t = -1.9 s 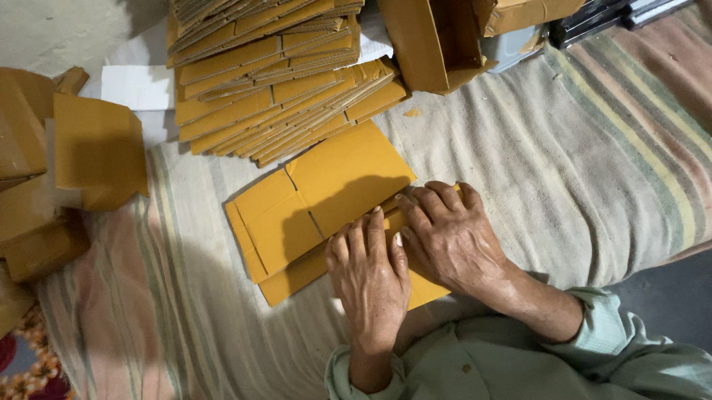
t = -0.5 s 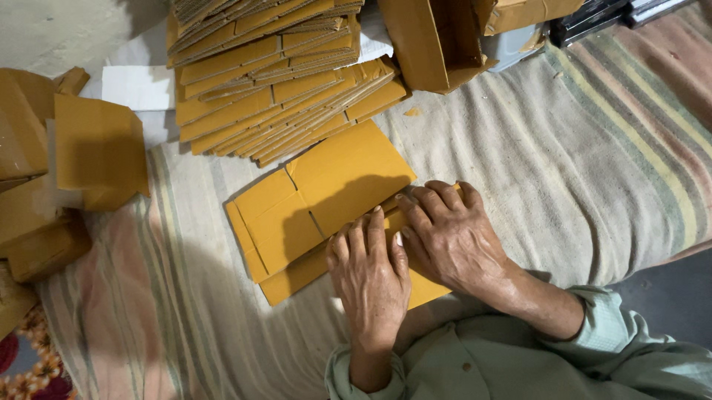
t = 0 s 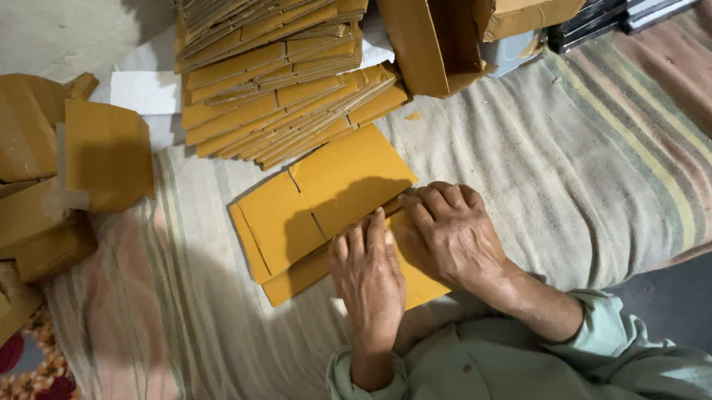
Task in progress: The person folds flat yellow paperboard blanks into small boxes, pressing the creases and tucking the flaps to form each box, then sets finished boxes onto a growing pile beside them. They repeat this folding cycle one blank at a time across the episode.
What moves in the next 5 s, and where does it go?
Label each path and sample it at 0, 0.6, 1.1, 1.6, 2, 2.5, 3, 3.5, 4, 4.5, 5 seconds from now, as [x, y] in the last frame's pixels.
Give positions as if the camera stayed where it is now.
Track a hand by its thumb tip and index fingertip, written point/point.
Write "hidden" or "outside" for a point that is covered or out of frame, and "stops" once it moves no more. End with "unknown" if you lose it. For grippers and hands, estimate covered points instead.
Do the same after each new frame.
yellow paperboard box: [405, 248] [406, 249] [406, 247] [405, 245] [408, 243] [401, 240] [402, 224] [414, 237] stops
left hand: [390, 236]/[376, 209] [378, 239]/[369, 207] [372, 238]/[365, 207] [442, 286]/[390, 228] [411, 296]/[353, 234] [400, 297]/[358, 244] [374, 273]/[334, 221] [321, 254]/[357, 254] [317, 265]/[321, 231] [360, 241]/[346, 218] [374, 270]/[358, 224]
right hand: [409, 234]/[407, 196] [422, 230]/[413, 193] [423, 218]/[412, 186] [417, 209]/[414, 179] [439, 267]/[440, 200] [447, 266]/[416, 235] [447, 258]/[445, 194] [469, 248]/[480, 157] [478, 187]/[462, 152] [450, 199]/[438, 182] [484, 182]/[429, 185]

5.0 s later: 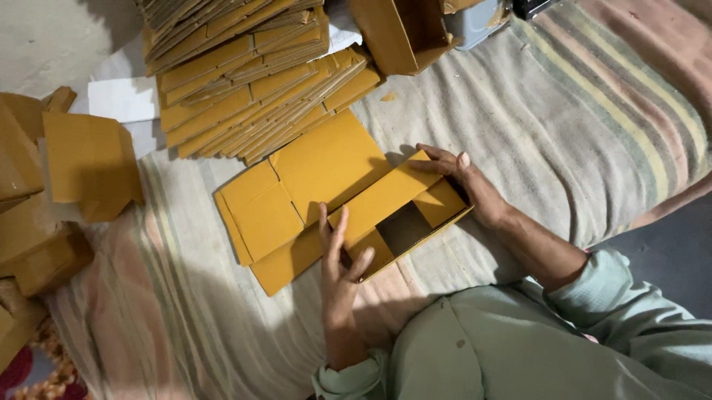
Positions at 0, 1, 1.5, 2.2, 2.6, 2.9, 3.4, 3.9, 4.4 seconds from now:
left hand: [364, 253]/[346, 210] [319, 269]/[323, 212] [336, 256]/[326, 210] [348, 238]/[326, 211] [337, 243]/[324, 215] [345, 234]/[327, 210] [398, 183]/[392, 178] [386, 194]/[374, 196] [363, 206]/[353, 206]
right hand: [463, 155]/[412, 164] [348, 261]/[331, 212] [381, 208]/[388, 161] [393, 193]/[397, 155] [337, 238]/[330, 206] [398, 188]/[404, 172] [408, 187]/[408, 172] [407, 181]/[408, 166] [409, 180]/[411, 164]

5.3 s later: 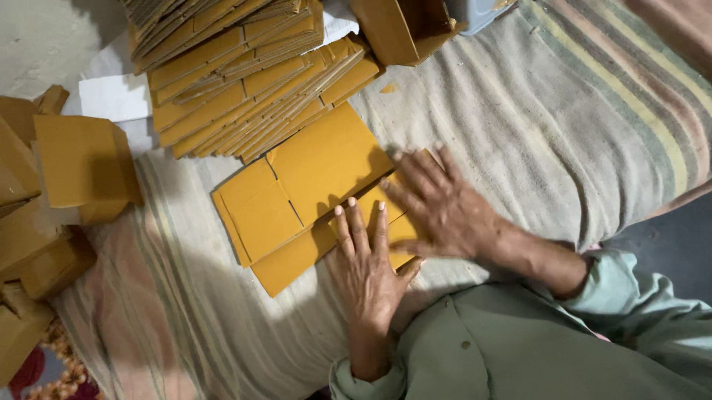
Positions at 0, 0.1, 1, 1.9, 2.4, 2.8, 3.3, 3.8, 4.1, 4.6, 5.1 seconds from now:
yellow paperboard box: [400, 212] [400, 212] [397, 210] [400, 211] [405, 215] [337, 210] hidden hidden hidden hidden hidden
yellow paperboard box blank: [305, 178] [305, 178] [305, 178] [305, 178] [305, 178] [305, 178] [302, 182] [313, 176] [331, 194] [379, 233] [381, 238]
left hand: [418, 262]/[376, 200] [409, 266]/[374, 203] [409, 258]/[373, 211] [381, 208]/[357, 180] [362, 252]/[329, 225] [356, 244]/[358, 225] [290, 246]/[274, 239] [275, 227]/[246, 227] [276, 257]/[250, 248] [357, 233]/[328, 212] [397, 303]/[364, 271]
right hand: [394, 247]/[389, 179] [396, 274]/[384, 198] [421, 240]/[395, 196] [392, 212]/[383, 169] [440, 204]/[449, 153] [381, 213]/[393, 163] [367, 176]/[375, 139] [379, 166]/[383, 139] [418, 177]/[418, 147] [475, 247]/[450, 178] [448, 140]/[381, 111]

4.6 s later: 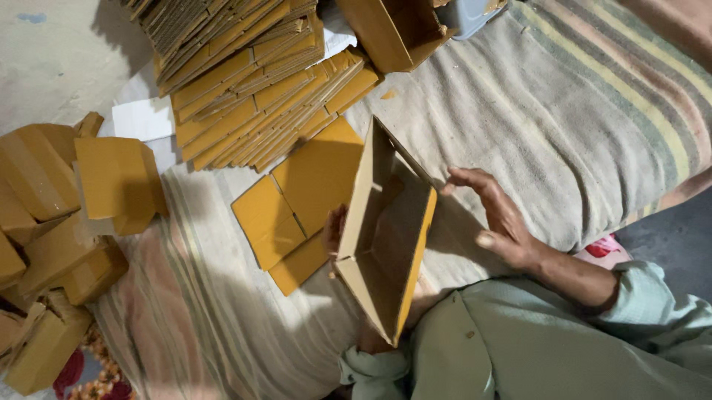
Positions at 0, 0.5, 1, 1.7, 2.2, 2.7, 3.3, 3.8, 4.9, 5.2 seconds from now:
yellow paperboard box blank: [385, 231] [383, 234] [398, 221] [397, 225] [405, 220] [405, 216] [399, 225] stops
left hand: [367, 235]/[338, 216] [409, 302]/[376, 273] [401, 303]/[322, 249] [375, 273]/[359, 242] [385, 286]/[340, 239] [387, 223]/[358, 196] [364, 225]/[351, 216] [368, 230]/[350, 212] [377, 225]/[365, 216] [369, 225]/[354, 212]
right hand: [478, 241]/[452, 176] [444, 138]/[382, 116] [447, 195]/[423, 129] [445, 205]/[427, 185] [365, 281]/[339, 235] [393, 227]/[385, 183] [401, 220]/[401, 185] [405, 197]/[406, 165] [391, 219]/[401, 190] [408, 194]/[411, 167]

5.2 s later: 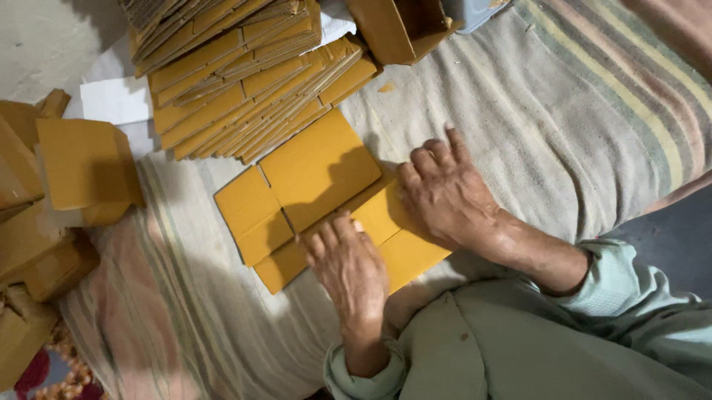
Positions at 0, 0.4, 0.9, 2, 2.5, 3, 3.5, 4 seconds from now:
left hand: [362, 223]/[346, 209] [364, 226]/[345, 204] [364, 238]/[330, 206] [364, 223]/[347, 204] [373, 219]/[360, 195] [376, 241]/[349, 210] [408, 268]/[374, 222] [406, 264]/[377, 225]
right hand: [402, 192]/[406, 164] [406, 197]/[409, 158] [417, 193]/[406, 145] [387, 206]/[391, 166] [376, 208]/[368, 186] [394, 287]/[377, 217] [415, 253]/[387, 214] [411, 257]/[388, 216]

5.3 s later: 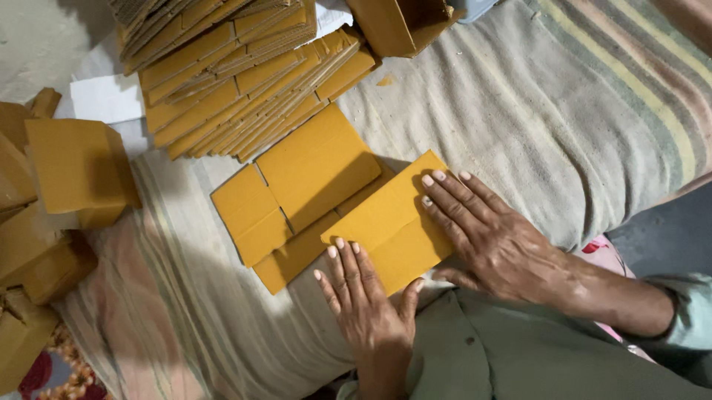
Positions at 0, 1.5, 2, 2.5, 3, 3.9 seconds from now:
yellow paperboard box blank: [405, 226] [402, 230] [399, 231] [378, 212] [390, 211] [395, 214]
left hand: [411, 276]/[351, 243] [369, 220]/[350, 207] [363, 244]/[315, 224] [369, 274]/[343, 250] [374, 256]/[342, 232] [373, 284]/[322, 234]
right hand: [437, 276]/[429, 199] [379, 222]/[392, 198] [411, 211]/[425, 138] [447, 232]/[421, 175] [435, 214]/[434, 173] [372, 234]/[373, 175]

